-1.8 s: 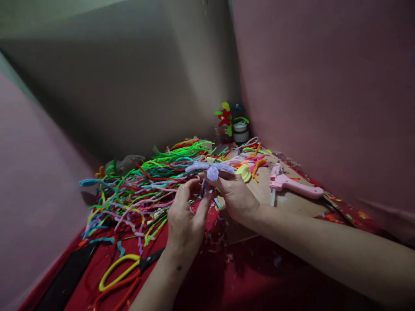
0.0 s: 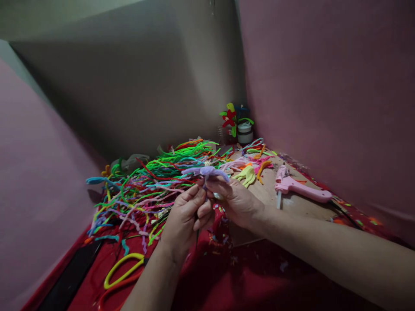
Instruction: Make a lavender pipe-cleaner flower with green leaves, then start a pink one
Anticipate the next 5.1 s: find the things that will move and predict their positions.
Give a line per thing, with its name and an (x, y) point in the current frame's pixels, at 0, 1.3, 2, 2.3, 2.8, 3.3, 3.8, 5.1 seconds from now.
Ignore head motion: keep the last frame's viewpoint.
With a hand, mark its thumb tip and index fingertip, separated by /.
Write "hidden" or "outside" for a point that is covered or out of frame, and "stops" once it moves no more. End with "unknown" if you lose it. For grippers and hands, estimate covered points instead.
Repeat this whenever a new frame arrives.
lavender pipe-cleaner flower: (206, 174) (203, 165) (201, 171) (199, 173) (205, 174) (200, 171) (199, 174) (207, 179)
left hand: (206, 189)/(210, 190) (207, 184)/(205, 197) (201, 187)/(203, 194) (198, 188)/(202, 195) (205, 195)/(208, 197) (203, 187)/(202, 196) (199, 189)/(204, 197) (204, 195)/(208, 207)
right hand: (207, 183)/(203, 183) (201, 173)/(197, 174) (200, 183)/(194, 181) (200, 186)/(200, 190) (202, 183)/(197, 178) (199, 183)/(193, 177) (199, 185)/(198, 185) (202, 192)/(200, 189)

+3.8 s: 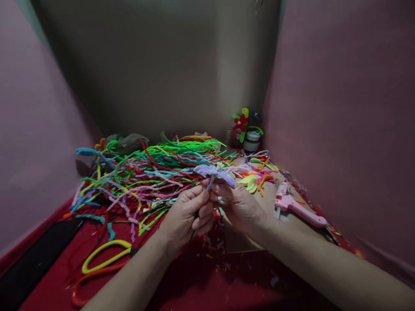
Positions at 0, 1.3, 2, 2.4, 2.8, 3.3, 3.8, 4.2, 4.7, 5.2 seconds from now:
lavender pipe-cleaner flower: (214, 175) (221, 183) (220, 193) (218, 194) (230, 175) (224, 179) (219, 176) stops
left hand: (210, 190)/(213, 200) (215, 198)/(216, 211) (202, 197)/(206, 203) (214, 215)/(216, 212) (212, 194)/(211, 185) (213, 201)/(216, 205) (218, 194)/(215, 202) (216, 194)/(219, 194) (220, 201)/(219, 205) (218, 199)/(220, 201)
right hand: (213, 187)/(211, 186) (216, 195)/(212, 191) (221, 197)/(218, 197) (221, 201)/(216, 199) (223, 185)/(222, 180) (219, 188)/(215, 181) (216, 189)/(211, 185) (217, 191)/(214, 192) (218, 188)/(215, 185) (217, 190)/(215, 185)

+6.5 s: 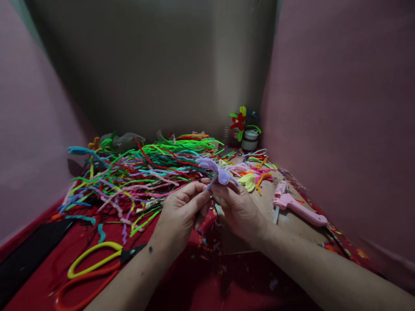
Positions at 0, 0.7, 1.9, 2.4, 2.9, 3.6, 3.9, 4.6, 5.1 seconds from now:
left hand: (212, 190)/(211, 199) (212, 196)/(212, 201) (213, 191)/(216, 201) (212, 194)/(213, 202) (209, 193)/(211, 206) (214, 195)/(216, 203) (211, 199)/(211, 205) (211, 192)/(211, 202) (211, 193)/(212, 205)

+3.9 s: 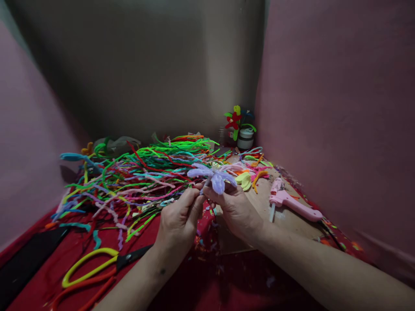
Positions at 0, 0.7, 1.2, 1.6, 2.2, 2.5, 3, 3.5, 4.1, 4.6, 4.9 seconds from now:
lavender pipe-cleaner flower: (213, 175) (209, 173) (212, 176) (207, 184) (207, 191) (211, 177) (202, 183) (208, 171) (214, 165) (205, 167) (207, 166)
left hand: (205, 200)/(206, 206) (205, 193)/(205, 204) (204, 194)/(205, 206) (208, 201)/(200, 221) (206, 195)/(203, 204) (182, 202)/(193, 208) (199, 213)/(198, 219) (198, 202)/(195, 186) (206, 188)/(207, 185) (205, 186)/(203, 195) (205, 184)/(206, 188)
right hand: (205, 189)/(203, 182) (204, 189)/(195, 184) (207, 189)/(201, 186) (211, 194)/(208, 215) (206, 200)/(201, 212) (215, 186)/(207, 188) (205, 193)/(197, 198) (208, 179)/(202, 189) (209, 173)/(204, 168) (200, 181)/(193, 178) (205, 177)/(195, 180)

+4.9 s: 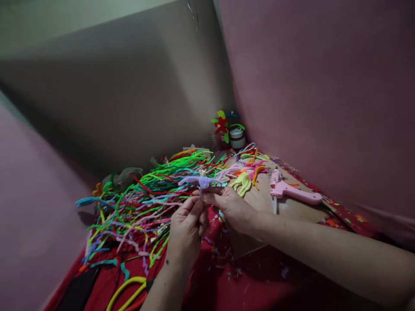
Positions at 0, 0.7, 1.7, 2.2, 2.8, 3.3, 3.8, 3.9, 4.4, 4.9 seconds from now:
lavender pipe-cleaner flower: (202, 182) (207, 182) (204, 184) (206, 184) (210, 182) (208, 186) (207, 190) stops
left hand: (203, 199)/(206, 202) (206, 206)/(209, 206) (203, 202)/(205, 211) (204, 204)/(209, 210) (209, 205)/(213, 216) (212, 208)/(213, 212) (209, 212)/(209, 219) (208, 212)/(208, 221) (208, 212)/(210, 218) (209, 213)/(210, 215)
right hand: (201, 194)/(194, 198) (205, 195)/(197, 196) (203, 200)/(196, 198) (205, 200)/(204, 196) (209, 197)/(208, 199) (209, 200)/(204, 204) (211, 205)/(209, 216) (210, 207)/(213, 219) (211, 206)/(204, 213) (210, 207)/(205, 214)

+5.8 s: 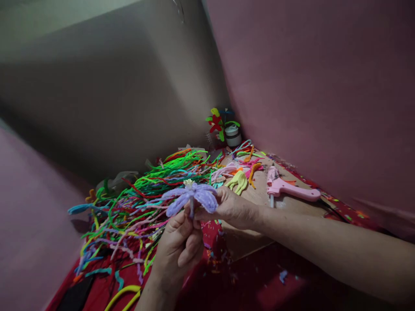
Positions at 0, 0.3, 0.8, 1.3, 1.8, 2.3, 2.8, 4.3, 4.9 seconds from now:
lavender pipe-cleaner flower: (191, 194) (194, 195) (198, 188) (194, 189) (195, 190) (197, 191) (195, 192) (196, 189) (196, 188)
left hand: (191, 218)/(198, 227) (192, 221)/(198, 232) (203, 217)/(201, 214) (196, 212)/(196, 226) (195, 212)/(199, 218) (198, 219)/(200, 230) (197, 218)/(202, 228) (196, 214)/(199, 219) (203, 216)/(202, 227)
right hand: (201, 223)/(193, 217) (199, 216)/(195, 217) (198, 206)/(197, 207) (196, 212)/(192, 210) (196, 210)/(188, 206) (197, 212)/(191, 205) (195, 213)/(199, 219) (197, 212)/(193, 206) (198, 207)/(193, 206)

